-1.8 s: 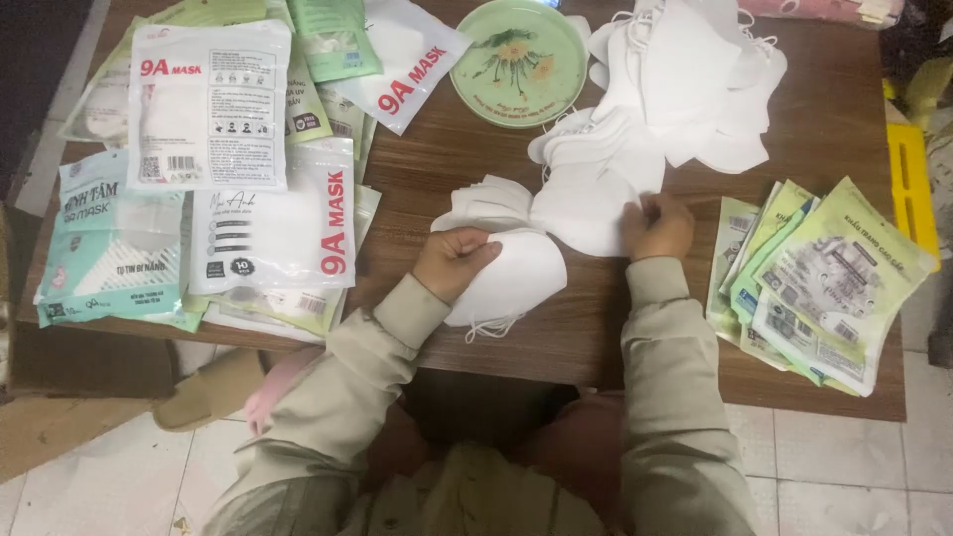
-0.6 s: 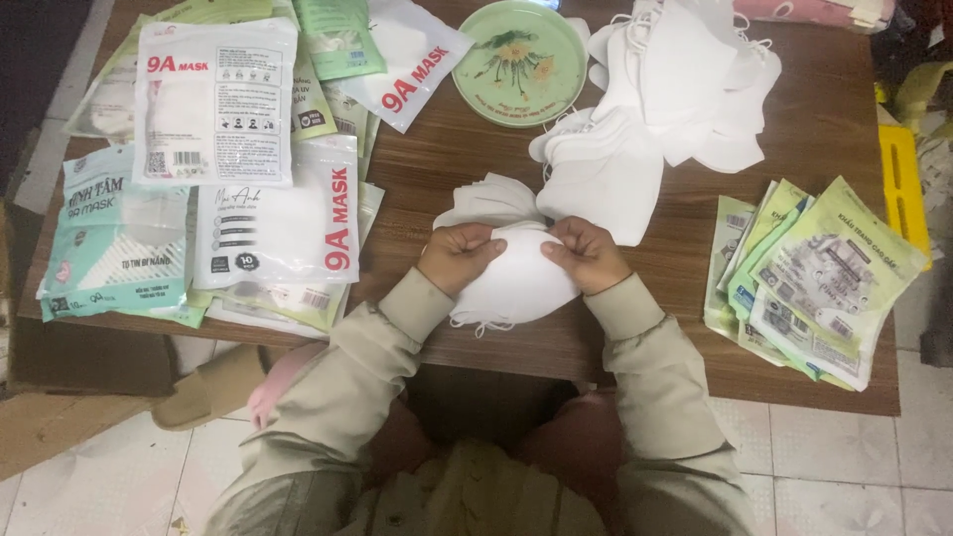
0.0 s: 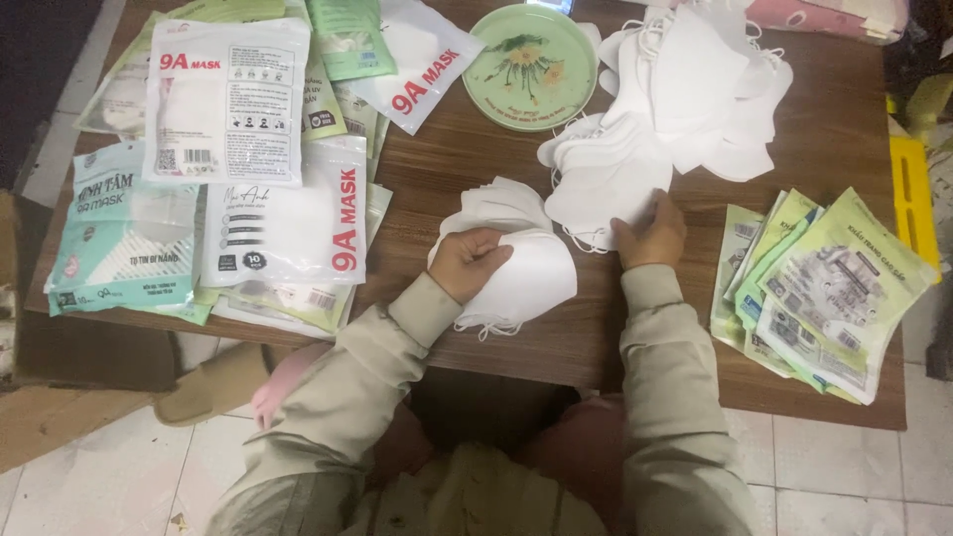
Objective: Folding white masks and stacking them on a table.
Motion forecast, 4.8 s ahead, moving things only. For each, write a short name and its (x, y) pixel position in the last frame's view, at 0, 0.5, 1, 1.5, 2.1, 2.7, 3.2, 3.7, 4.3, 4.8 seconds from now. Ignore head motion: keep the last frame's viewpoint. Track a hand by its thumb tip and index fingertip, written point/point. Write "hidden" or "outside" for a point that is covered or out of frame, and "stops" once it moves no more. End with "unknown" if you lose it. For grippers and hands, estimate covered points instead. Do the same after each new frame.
small bunch of folded white masks: (515, 274) (513, 273) (499, 272) (514, 272) (511, 282) (508, 284) (509, 278) (512, 278) (444, 199) (443, 201)
loose stack of white masks: (497, 208) (497, 208) (497, 208) (497, 208) (497, 208) (497, 208) (497, 208) (497, 208) (503, 263) (488, 265)
white face mask: (605, 198) (590, 208) (576, 269) (520, 290) (519, 297) (514, 298) hidden hidden hidden hidden
white face mask: hidden hidden (614, 193) (614, 193) (607, 204) (592, 235) (531, 280) (524, 286) hidden hidden
left hand: (507, 245)/(514, 238) (506, 254)/(516, 225) (495, 241)/(509, 233) (507, 247)/(511, 243) (514, 255)/(518, 254) (512, 252)/(516, 250) (502, 238)/(509, 234) (512, 244)/(520, 243) (401, 185)/(406, 184) (398, 182)/(401, 183)
right hand: (617, 221)/(657, 193) (639, 203)/(648, 200) (611, 223)/(617, 216) (547, 252)/(553, 244) (620, 212)/(663, 189) (630, 204)/(636, 199) (557, 248)/(559, 245) (543, 251)/(545, 249) (513, 270)/(550, 214) (490, 260)/(528, 220)

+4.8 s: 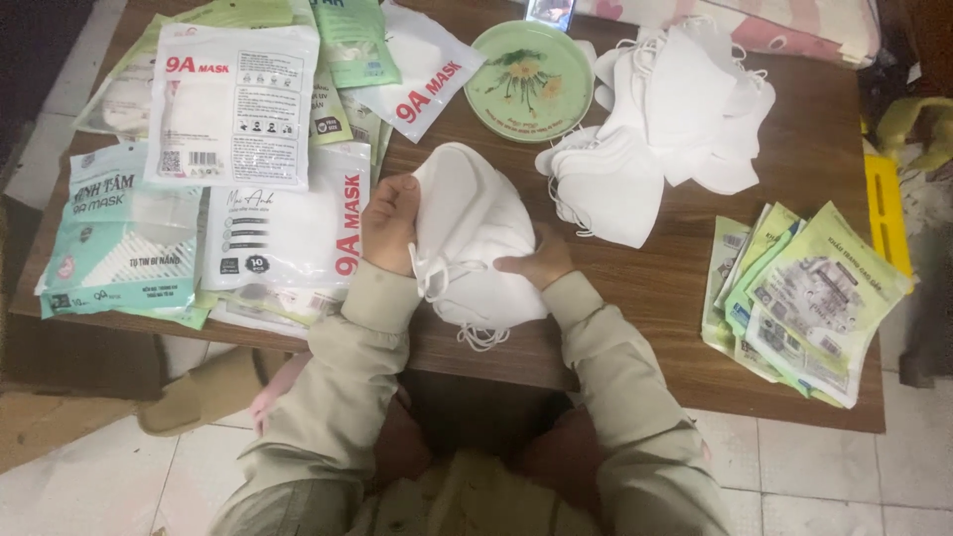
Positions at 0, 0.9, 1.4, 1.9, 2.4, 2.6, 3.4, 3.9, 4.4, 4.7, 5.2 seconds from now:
small bunch of folded white masks: (451, 205) (501, 229) (504, 240) (501, 236) (509, 264) (509, 277) (516, 280) (513, 268) (510, 267) (500, 247) (514, 274)
loose stack of white masks: (496, 268) (604, 229) (611, 214) stops
white face mask: hidden (593, 254) (592, 260) (593, 260) (537, 295) (524, 298) (517, 283) (516, 271) (513, 270) (502, 250) hidden
white face mask: hidden hidden hidden hidden hidden hidden hidden (596, 259) (593, 256) (612, 239) (528, 295)
left hand: (407, 186)/(411, 187) (466, 214)/(472, 208) (473, 217)/(477, 213) (478, 220)/(483, 214) (505, 246)/(515, 242) (513, 256)/(523, 253) (512, 261)/(518, 256) (494, 240)/(500, 237) (492, 240)/(500, 238) (475, 230)/(475, 223) (513, 264)/(520, 256)
right hand: (494, 264)/(529, 226) (619, 235)/(655, 209) (615, 243)/(637, 223) (621, 236)/(629, 223) (550, 271)/(556, 256) (537, 270)/(543, 255) (525, 269)/(532, 258) (618, 246)/(638, 223) (621, 237)/(630, 227) (648, 223)/(656, 214) (547, 267)/(552, 259)

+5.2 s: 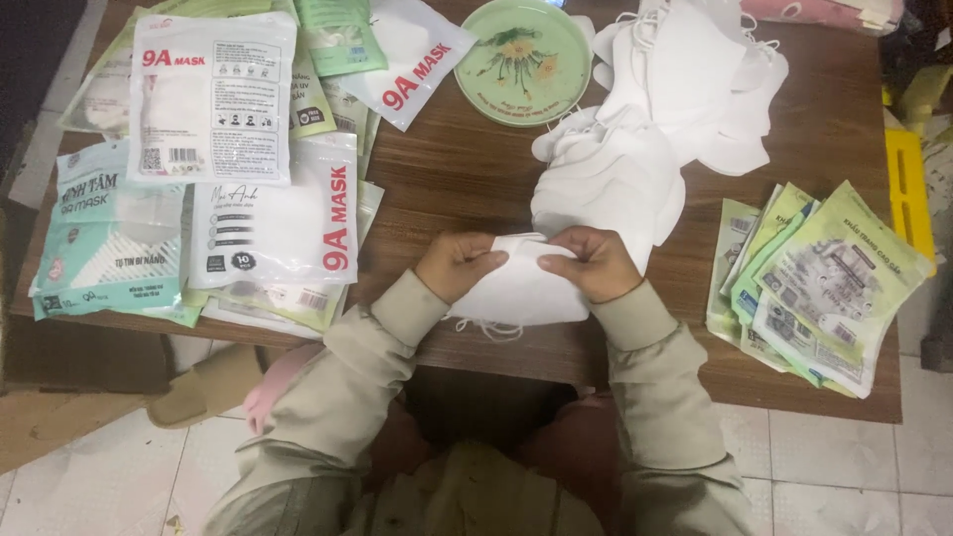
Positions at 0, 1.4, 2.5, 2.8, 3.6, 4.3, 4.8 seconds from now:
white face mask: (521, 287) (507, 265) (501, 253) hidden hidden hidden hidden
white face mask: hidden (589, 251) (534, 289) (514, 292) (512, 272) (511, 254) (507, 249)
left hand: (505, 255)/(513, 246) (496, 242)/(499, 236) (500, 243)/(505, 234) (509, 258)/(515, 249) (503, 251)/(510, 237) (484, 235)/(483, 204) (482, 235)/(498, 220)
right hand: (541, 258)/(546, 249) (611, 233)/(618, 225) (549, 263)/(556, 251) (526, 265)/(535, 253) (531, 262)/(540, 247) (618, 238)/(641, 217) (634, 214)/(648, 208)

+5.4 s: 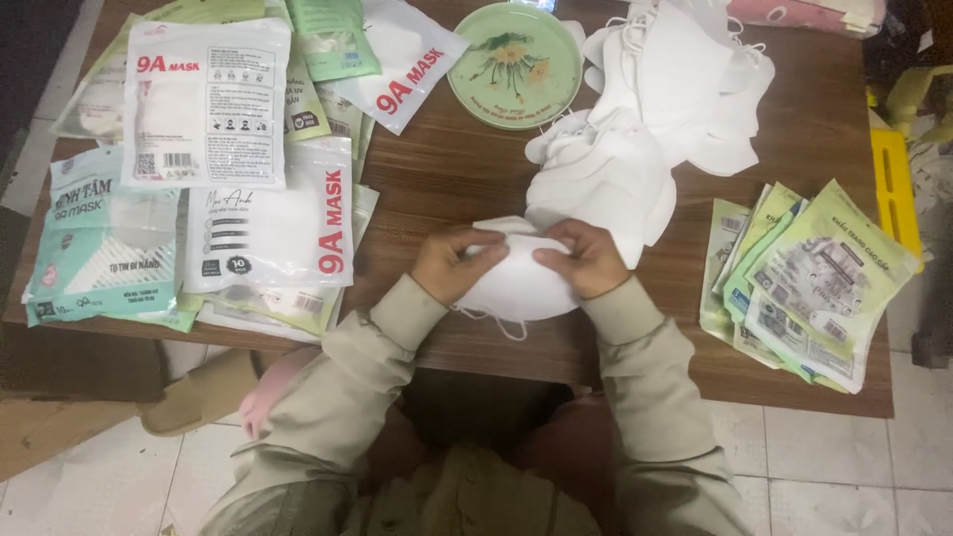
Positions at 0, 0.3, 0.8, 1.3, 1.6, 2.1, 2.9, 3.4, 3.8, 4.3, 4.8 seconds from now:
small bunch of folded white masks: (503, 246) (502, 268) (500, 264) (499, 265) (496, 260) (488, 243) (502, 272) (500, 271) (499, 270) (496, 264) (478, 241)
white face mask: (517, 280) (508, 276) (504, 267) (504, 268) (501, 263) (489, 246) hidden hidden hidden hidden hidden
white face mask: hidden hidden (583, 235) (582, 235) (584, 237) (572, 260) (507, 284) (504, 275) (502, 274) (500, 268) hidden
white face mask: hidden hidden hidden hidden hidden hidden hidden (582, 228) (582, 228) (621, 213) (517, 267)
left hand: (502, 249)/(503, 240) (498, 249)/(501, 246) (489, 240)/(487, 238) (480, 233)/(486, 235) (478, 235)/(483, 234) (470, 224)/(473, 223) (498, 252)/(503, 249) (489, 244)/(493, 242) (487, 244)/(492, 242) (485, 238)/(489, 236) (490, 236)/(495, 235)
right hand: (535, 250)/(542, 238) (533, 241)/(539, 228) (609, 227)/(636, 201) (608, 226)/(635, 206) (610, 225)/(625, 212) (600, 229)/(613, 213) (521, 257)/(528, 249) (610, 224)/(635, 200) (618, 218)/(629, 209) (680, 189)/(685, 194) (551, 232)/(557, 225)

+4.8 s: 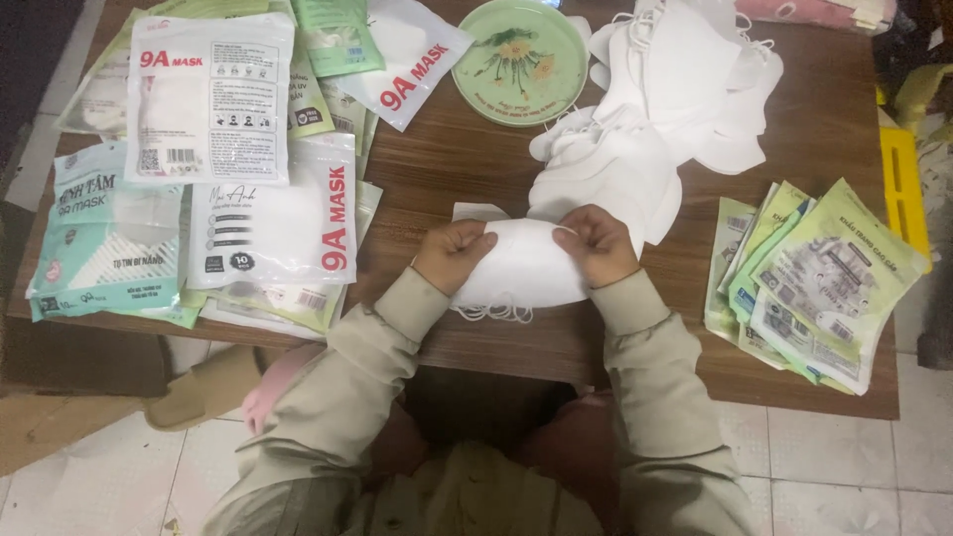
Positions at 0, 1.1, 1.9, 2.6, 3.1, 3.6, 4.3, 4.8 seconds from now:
white face mask: (521, 265) (507, 261) (507, 260) (504, 261) (502, 261) (503, 261) hidden hidden
white face mask: hidden (585, 225) (586, 225) (586, 227) (584, 227) (596, 220) (521, 272) (510, 279)
right hand: (556, 231)/(562, 224) (606, 221)/(635, 196) (616, 218)/(644, 187) (618, 226)/(642, 203) (621, 224)/(631, 212) (647, 195)/(660, 189) (552, 239)/(555, 235) (530, 246)/(534, 243)

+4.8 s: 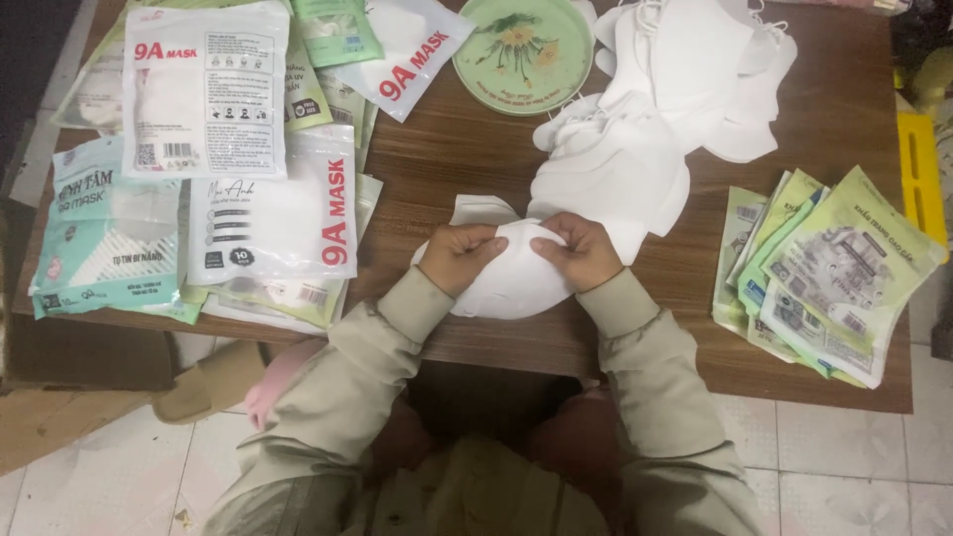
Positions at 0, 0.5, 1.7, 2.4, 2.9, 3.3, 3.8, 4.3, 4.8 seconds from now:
white face mask: hidden (591, 212) (635, 192) (520, 275) (514, 281) (513, 274) (513, 275) hidden hidden
white face mask: hidden hidden hidden hidden hidden (588, 212) (585, 212) (555, 258) (510, 281)
left hand: (504, 240)/(510, 234) (495, 233)/(504, 232) (492, 223)/(500, 222) (502, 236)/(509, 234) (506, 244)/(512, 241) (497, 240)/(507, 240) (500, 239)/(506, 239) (493, 239)/(503, 234) (507, 242)/(508, 240)
right hand: (534, 239)/(538, 236) (616, 207)/(638, 186) (685, 173)/(699, 173) (543, 236)/(549, 230) (530, 245)/(533, 237) (615, 210)/(634, 187) (612, 206)/(627, 193) (570, 236)/(582, 213) (515, 258)/(522, 244)

